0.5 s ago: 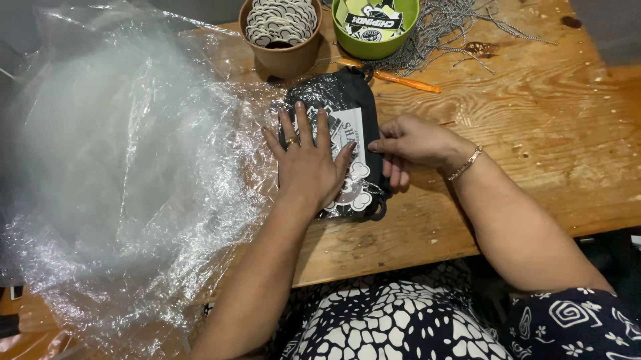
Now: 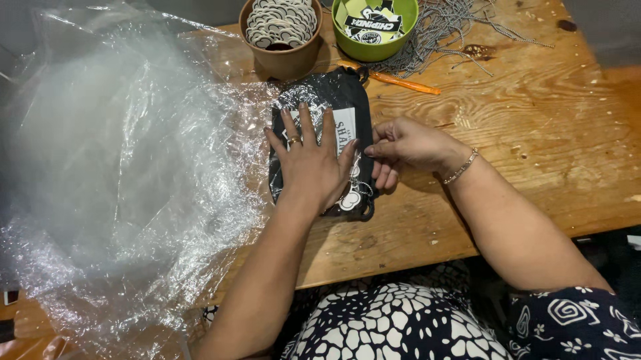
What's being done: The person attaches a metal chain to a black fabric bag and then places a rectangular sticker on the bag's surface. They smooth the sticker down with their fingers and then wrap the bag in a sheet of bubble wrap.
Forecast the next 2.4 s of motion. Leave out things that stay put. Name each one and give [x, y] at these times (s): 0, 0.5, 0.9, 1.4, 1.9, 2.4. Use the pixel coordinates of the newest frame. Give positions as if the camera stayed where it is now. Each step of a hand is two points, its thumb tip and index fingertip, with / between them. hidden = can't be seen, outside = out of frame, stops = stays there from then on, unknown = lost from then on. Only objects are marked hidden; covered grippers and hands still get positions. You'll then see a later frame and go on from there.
black fabric bag with white label and tag: [322, 143] [315, 154] [314, 153] [322, 156] [323, 160] [308, 168]
left hand: [355, 141]/[327, 113] [365, 147]/[338, 116] [344, 151]/[331, 140] [352, 101]/[330, 85] [340, 89]/[338, 89] [364, 88]/[347, 88]
right hand: [362, 154]/[366, 157] [362, 169]/[363, 173] [375, 105]/[380, 95] [360, 103]/[364, 79] [361, 106]/[370, 80] [357, 116]/[368, 110]

